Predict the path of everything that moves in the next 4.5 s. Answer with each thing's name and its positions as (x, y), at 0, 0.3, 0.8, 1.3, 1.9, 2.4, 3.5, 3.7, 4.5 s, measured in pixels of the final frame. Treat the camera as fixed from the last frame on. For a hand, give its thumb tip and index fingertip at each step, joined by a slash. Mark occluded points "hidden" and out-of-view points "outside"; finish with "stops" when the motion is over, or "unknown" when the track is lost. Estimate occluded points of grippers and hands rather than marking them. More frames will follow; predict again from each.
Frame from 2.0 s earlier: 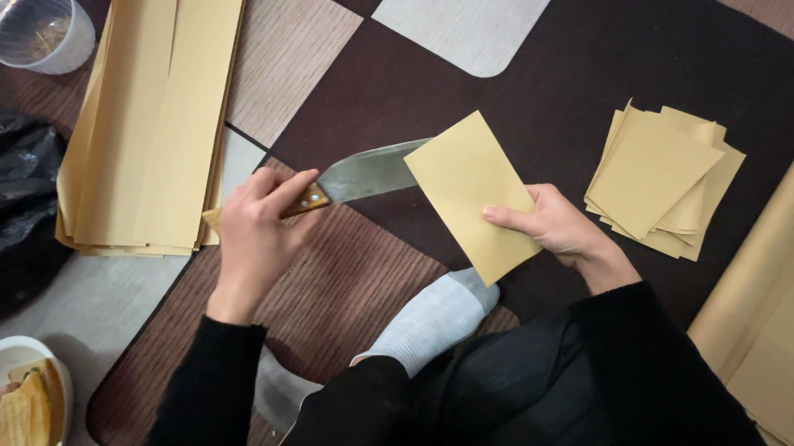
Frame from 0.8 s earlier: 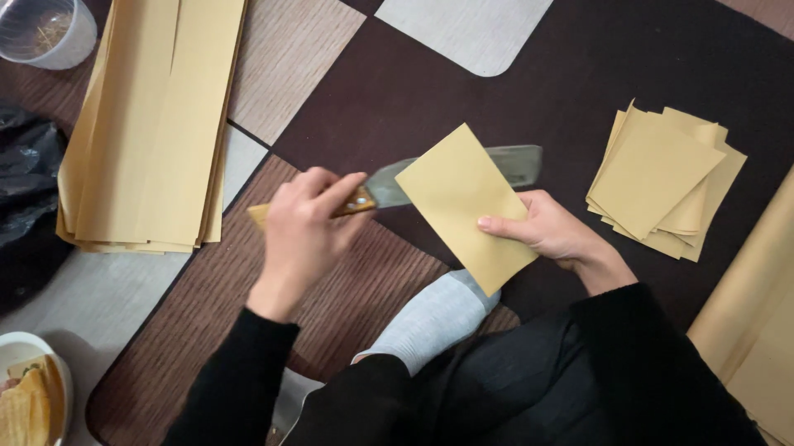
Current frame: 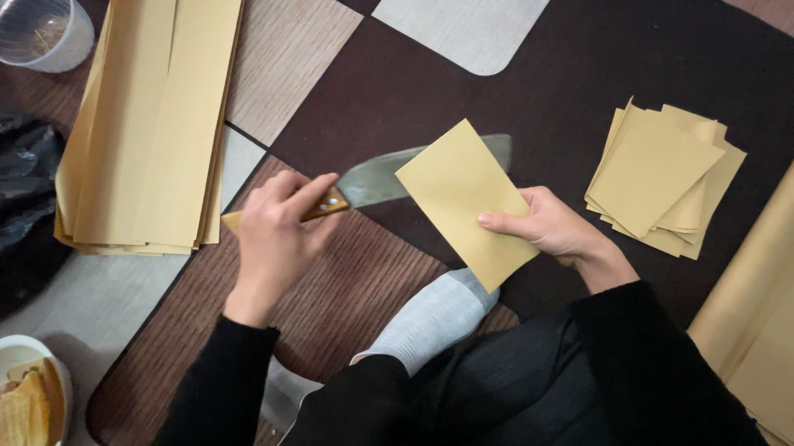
knife with wooden handle: (372, 183) (408, 180) (350, 183) (402, 182) (383, 187) (358, 180) (328, 162) (295, 162) (300, 190)
small folded yellow paper: (468, 204) (464, 218) (467, 210) (462, 222) (463, 220) (463, 220) (460, 226) (464, 206) (471, 179)
left hand: (337, 215)/(332, 182) (377, 211)/(374, 176) (318, 215)/(313, 181) (369, 209)/(365, 176) (347, 214)/(345, 181) (326, 210)/(321, 176) (308, 207)/(292, 175) (288, 204)/(267, 181) (430, 201)/(427, 190)
right hand: (481, 220)/(492, 225) (473, 233)/(486, 235) (480, 227)/(491, 230) (473, 238)/(487, 240) (475, 236)/(489, 238) (476, 237)/(491, 241) (475, 241)/(488, 243) (476, 227)/(488, 233) (485, 198)/(482, 211)

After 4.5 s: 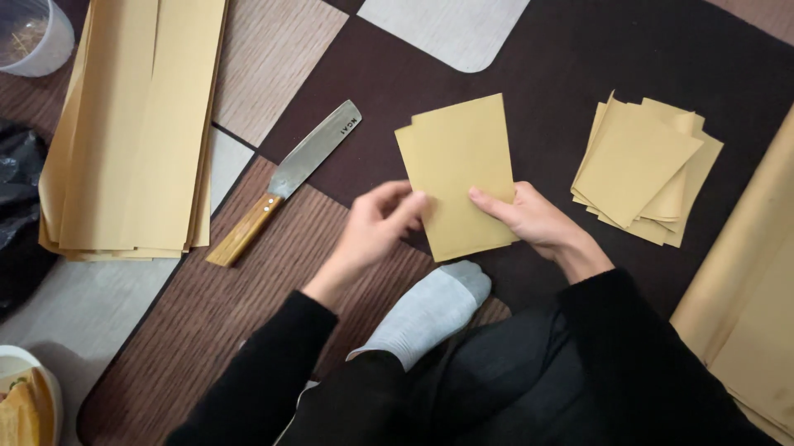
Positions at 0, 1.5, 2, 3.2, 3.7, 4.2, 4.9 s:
small folded yellow paper: (460, 176) (657, 163) stops
long yellow paper strip: (176, 107) (176, 107) (175, 70) (272, 81) (293, 155) (319, 160) (384, 189)
left hand: (420, 197)/(418, 187) (379, 192)/(376, 181) (229, 216)/(196, 193) (403, 164)/(418, 174) (366, 156)/(385, 150) (176, 132)/(196, 117) (416, 206)/(432, 167)
right hand: (474, 194)/(472, 207) (538, 173)/(561, 148) (456, 204)/(457, 180) (475, 184)/(478, 178) (559, 207)/(558, 221) (604, 198)/(605, 217) (527, 204)/(524, 205)

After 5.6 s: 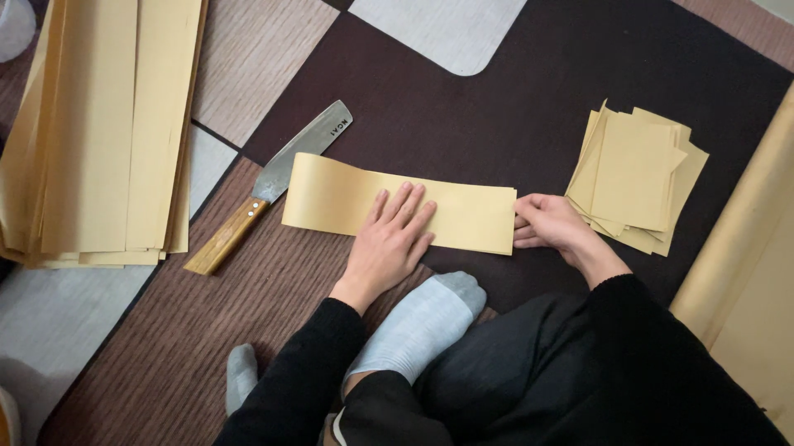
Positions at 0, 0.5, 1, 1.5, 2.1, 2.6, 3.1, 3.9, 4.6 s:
long yellow paper strip: (402, 208) (402, 207) (402, 208) (402, 207) (403, 207) (402, 206) (403, 206) (409, 206) (445, 212)
left hand: (432, 237)/(434, 202) (434, 237)/(437, 202) (434, 236)/(438, 201) (434, 236)/(438, 201) (435, 236)/(439, 202) (434, 236)/(438, 202) (436, 236)/(440, 202) (439, 235)/(443, 201) (378, 215)/(369, 175)
right hand: (518, 204)/(513, 208) (511, 213)/(514, 215) (512, 215)/(513, 215) (514, 214)/(514, 214) (514, 213)/(514, 214) (514, 214)/(514, 215) (513, 215)/(514, 215) (519, 212)/(524, 213) (554, 226)/(559, 229)

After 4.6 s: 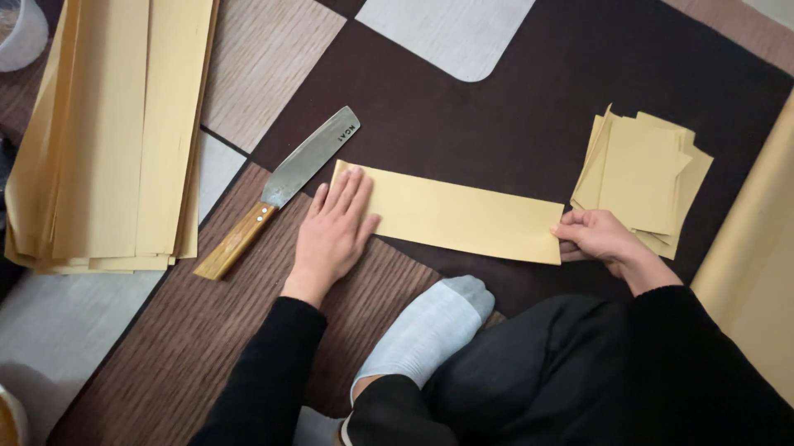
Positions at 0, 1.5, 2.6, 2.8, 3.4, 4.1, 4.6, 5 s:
knife with wooden handle: (282, 188) (282, 188) (282, 188) (282, 188) (282, 188) (281, 182) (268, 224) (295, 250)
long yellow paper strip: (447, 216) (496, 236) (494, 233) stops
left hand: (380, 219)/(372, 179) (395, 236)/(399, 197) (383, 271)/(392, 231) (382, 272)/(391, 231) (381, 274)/(392, 233) (281, 218)/(254, 181) (244, 249)/(259, 226) (278, 257)/(271, 239)
right hand: (555, 230)/(559, 233) (417, 215)/(407, 191) (407, 226)/(390, 205) (406, 225)/(392, 204) (413, 210)/(400, 191) (412, 218)/(403, 195) (415, 220)/(399, 196) (419, 219)/(400, 197)

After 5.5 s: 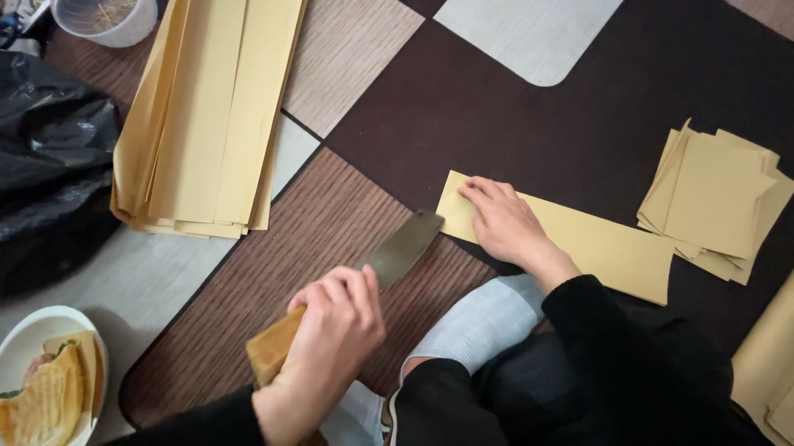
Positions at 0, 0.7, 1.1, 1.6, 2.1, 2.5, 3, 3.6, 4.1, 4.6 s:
knife with wooden handle: (367, 275) (355, 246) (378, 254) (388, 240) (360, 194) (358, 189) (358, 189) (358, 189) (358, 189) (365, 189)
long yellow paper strip: (556, 239) (556, 239) (555, 238) (553, 238) (555, 236) (557, 238) (537, 234) (531, 225) (536, 220) (557, 200)
left hand: (343, 293)/(352, 258) (332, 281)/(356, 225) (357, 292)/(371, 241) (371, 275)/(384, 232) (341, 228)/(348, 196) (383, 235)/(390, 206) (456, 197)/(451, 186) (449, 168)/(446, 177) (436, 170)/(436, 181) (340, 226)/(329, 193)
right hand: (481, 215)/(465, 190) (483, 219)/(470, 191) (482, 220)/(470, 189) (481, 221)/(469, 190) (478, 221)/(468, 189) (497, 223)/(512, 181) (508, 212)/(512, 202) (517, 218)/(526, 225) (529, 211)/(538, 223) (562, 182)/(565, 195)

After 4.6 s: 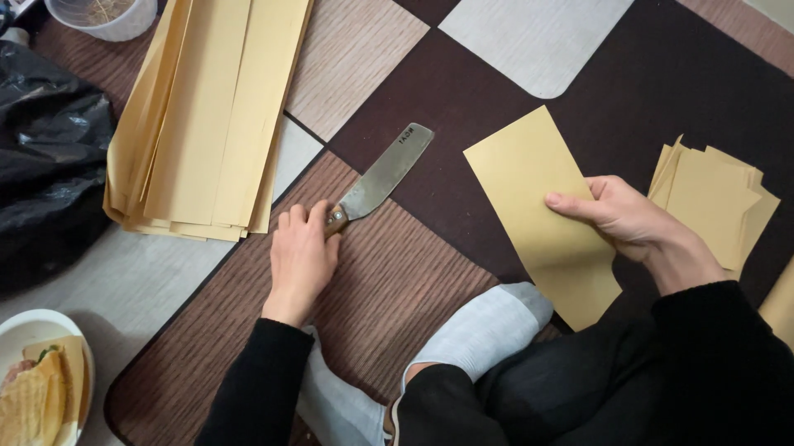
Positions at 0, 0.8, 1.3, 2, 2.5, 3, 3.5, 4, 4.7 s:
knife with wooden handle: (359, 202) (385, 200) (386, 208) (402, 205) (447, 196) (415, 204) (441, 206) (397, 211) (420, 202)
long yellow paper strip: (548, 217) (581, 219) (580, 218) (568, 220) (546, 229) (556, 230) (545, 232) (563, 230) (556, 231)
left hand: (332, 239)/(322, 205) (364, 235)/(343, 209) (365, 242)/(346, 214) (383, 235)/(363, 210) (420, 223)/(408, 200) (393, 230)/(376, 207) (414, 233)/(400, 205) (372, 239)/(358, 208) (397, 227)/(381, 199)
right hand: (554, 199)/(556, 212) (590, 191)/(579, 205) (590, 191)/(580, 204) (573, 196)/(569, 207) (547, 212)/(547, 222) (553, 216)/(555, 224) (545, 219)/(542, 228) (565, 217)/(565, 228) (557, 220)/(556, 228)

